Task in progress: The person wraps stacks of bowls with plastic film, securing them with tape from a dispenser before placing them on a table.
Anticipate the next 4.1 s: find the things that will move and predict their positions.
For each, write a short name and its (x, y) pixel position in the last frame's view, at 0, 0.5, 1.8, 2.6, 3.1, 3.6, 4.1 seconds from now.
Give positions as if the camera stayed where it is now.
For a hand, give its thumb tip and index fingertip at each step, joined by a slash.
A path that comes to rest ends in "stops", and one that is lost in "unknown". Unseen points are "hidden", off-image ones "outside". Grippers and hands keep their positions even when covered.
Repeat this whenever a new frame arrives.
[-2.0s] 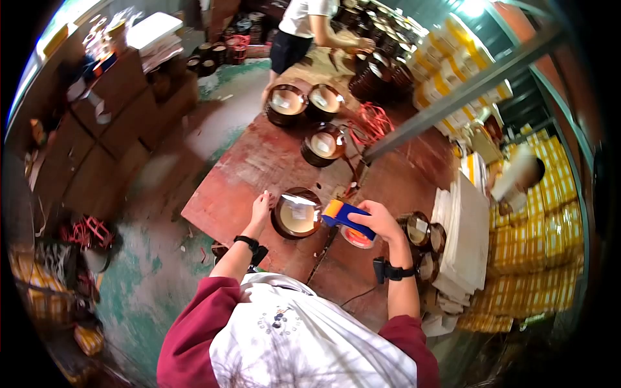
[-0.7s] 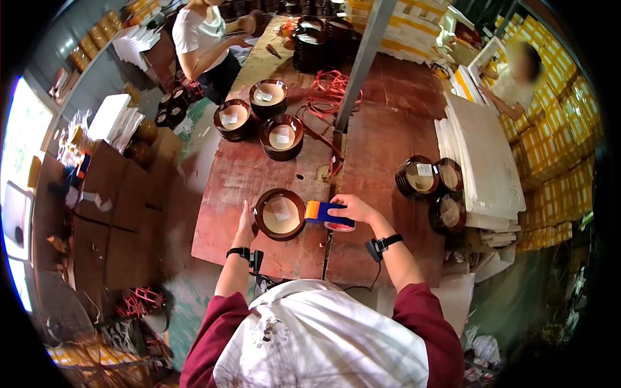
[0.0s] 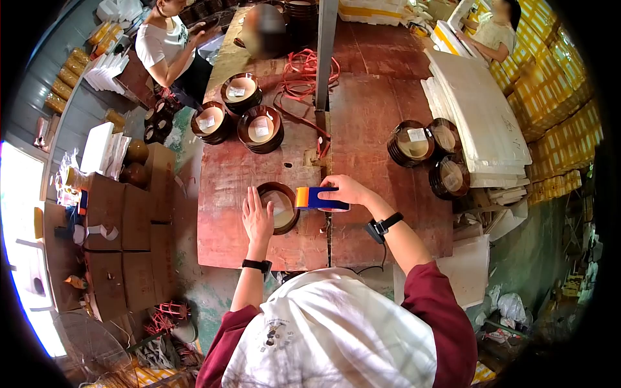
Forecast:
blue and orange tape dispenser: (321, 199) (325, 203) (317, 208) (338, 211) (360, 233) (364, 240) (361, 248)
left hand: (270, 203)/(253, 188) (265, 198)/(249, 188) (265, 198)/(251, 187) (287, 198)/(274, 179) (300, 198)/(296, 179) (306, 206)/(301, 197) (271, 187)/(273, 187)
right hand: (319, 197)/(323, 189) (324, 204)/(326, 196) (316, 207)/(329, 202) (338, 206)/(346, 207) (364, 226)/(369, 228) (367, 232)/(372, 233) (364, 239)/(370, 240)

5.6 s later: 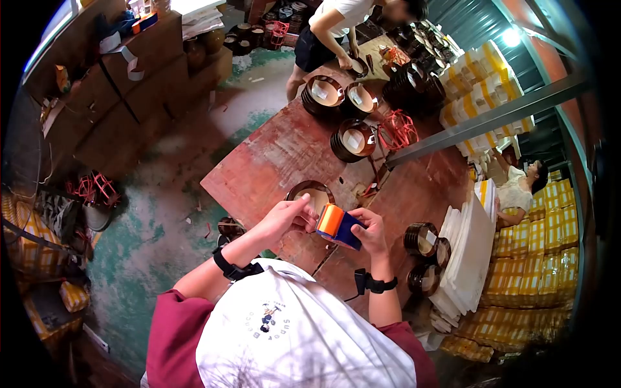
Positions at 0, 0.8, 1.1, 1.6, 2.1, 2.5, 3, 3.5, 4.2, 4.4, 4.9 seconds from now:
blue and orange tape dispenser: (341, 227) (381, 219) (378, 221) (378, 211) (384, 218) (386, 222) (372, 237) (362, 238) (350, 221) (341, 217) (331, 220)
stack of brown bowls: (310, 202) (310, 202) (310, 202) (310, 202) (310, 202) (310, 202) (310, 202) (310, 202) (327, 188) (324, 181) (314, 181)
left hand: (311, 200)/(313, 216) (246, 151)/(243, 153) (259, 171)/(254, 174) (280, 189)/(275, 191) (286, 196)/(276, 192) (285, 189)/(275, 190) (316, 238)/(323, 199) (316, 233)/(325, 211) (348, 190)/(343, 178) (348, 175)/(329, 169) (332, 164)/(313, 157)
right hand: (353, 227)/(346, 215) (384, 217)/(385, 212) (383, 213)/(383, 214) (384, 199)/(384, 202) (390, 207)/(389, 209) (391, 212)/(390, 214) (376, 235)/(374, 231) (367, 237)/(365, 233) (364, 213)/(355, 221) (354, 211)/(346, 218) (344, 215)/(335, 219)

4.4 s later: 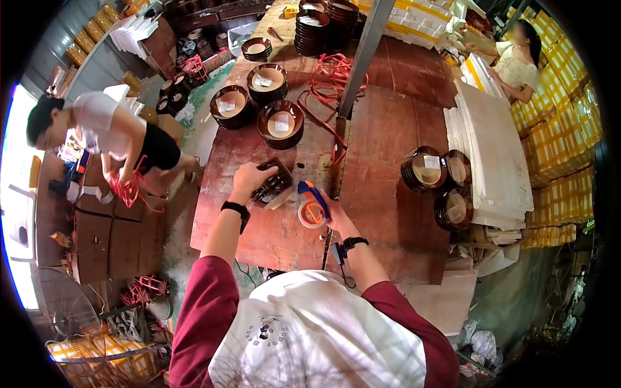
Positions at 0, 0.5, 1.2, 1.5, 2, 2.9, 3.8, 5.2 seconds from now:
blue and orange tape dispenser: (312, 205) (299, 216) (314, 230) (308, 229) (304, 216) (309, 205) (313, 226) (285, 233)
left hand: (277, 170)/(262, 174) (263, 167)/(246, 172) (282, 164)/(274, 160) (290, 173)/(285, 165) (276, 164)/(270, 160) (283, 171)/(278, 166) (279, 168)/(272, 165) (271, 165)/(268, 164)
right hand: (322, 190)/(318, 202) (311, 203)/(303, 212) (325, 219)/(318, 229) (317, 222)/(313, 226) (315, 206)/(308, 214) (320, 192)/(311, 199) (318, 211)/(316, 222) (275, 224)/(280, 220)

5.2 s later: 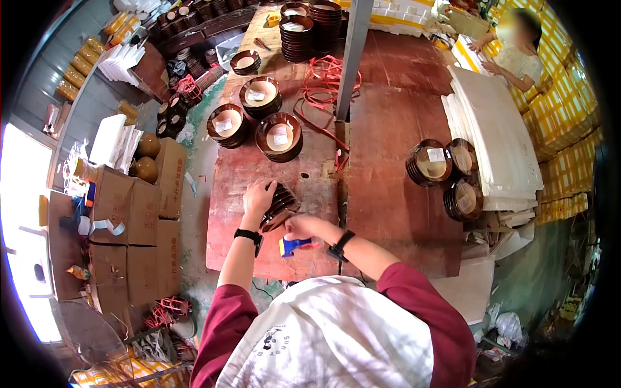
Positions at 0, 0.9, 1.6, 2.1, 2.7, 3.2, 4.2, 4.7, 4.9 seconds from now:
blue and orange tape dispenser: (297, 245) (331, 254) (375, 253) (378, 263) (385, 284) (404, 307) (407, 289) (353, 234) (321, 202)
stack of brown bowls: (277, 207) (278, 209) (278, 208) (278, 212) (285, 229) (419, 210) (433, 209) stops
left hand: (274, 182)/(272, 180) (286, 180)/(282, 182) (287, 197)/(265, 181) (278, 206)/(268, 199) (266, 240)/(271, 235) (406, 218)/(412, 203) (399, 219)/(400, 218) (266, 181)/(271, 180) (248, 150)/(253, 151)
right hand: (286, 239)/(291, 233) (330, 244)/(333, 233) (382, 242)/(384, 242) (387, 253)/(386, 253) (395, 277)/(394, 278) (415, 301)/(413, 302) (418, 280)/(412, 280) (345, 217)/(337, 225) (310, 185)/(310, 184)

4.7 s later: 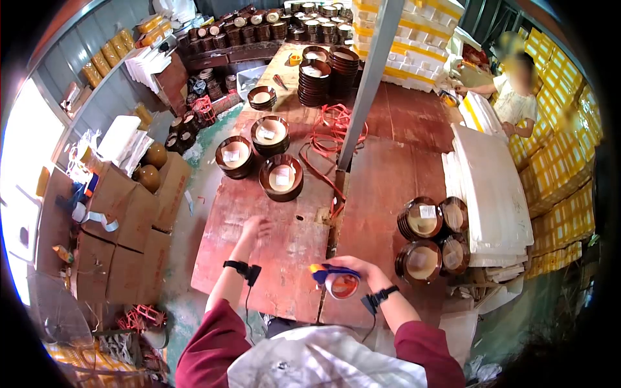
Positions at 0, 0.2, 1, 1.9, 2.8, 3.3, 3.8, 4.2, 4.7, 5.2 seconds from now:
blue and orange tape dispenser: (337, 278) (311, 245) (292, 229) (302, 301) (279, 331) (271, 323) (288, 276) (271, 269) (263, 262) (267, 265)
stack of brown bowls: (281, 178) (281, 178) (283, 194) (281, 263) stops
left hand: (263, 217)/(267, 216) (250, 184)/(255, 186) (263, 184)/(271, 181) (256, 253)/(264, 249) (248, 313)/(260, 323) (244, 312)/(247, 313) (221, 237)/(221, 242) (245, 245)/(244, 253) (266, 257)/(261, 259) (257, 257)/(253, 259)
right hand: (331, 262)/(322, 268) (303, 228)/(303, 227) (289, 216)/(290, 211) (293, 292)/(292, 283) (281, 333)/(284, 314) (269, 332)/(286, 313) (279, 270)/(298, 261) (259, 263)/(278, 253) (249, 256)/(267, 246) (253, 258)/(271, 249)

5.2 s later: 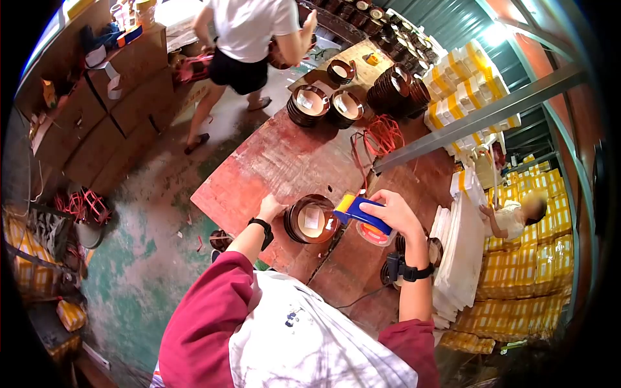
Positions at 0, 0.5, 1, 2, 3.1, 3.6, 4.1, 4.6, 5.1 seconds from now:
blue and orange tape dispenser: (365, 217) (370, 225) (368, 243) (360, 253) (338, 241) (353, 255) (353, 285) (358, 289) (360, 275)
stack of brown bowls: (310, 219) (310, 219) (310, 219) (310, 219) (310, 219) (310, 219) (298, 216) (326, 225) (310, 220)
left hand: (287, 203)/(279, 204) (284, 200)/(297, 208) (318, 205)/(316, 191) (323, 244)/(346, 219) (326, 244)/(346, 220) (325, 245)/(347, 221) (311, 250)/(313, 243) (366, 217)/(360, 215) (306, 195)/(303, 196)
right hand: (362, 206)/(370, 206) (369, 213)/(373, 210) (372, 239)/(371, 235) (363, 261)/(362, 255) (337, 244)/(344, 241) (350, 256)/(356, 259) (354, 285)/(351, 292) (360, 288)/(354, 293) (362, 275)/(356, 278)

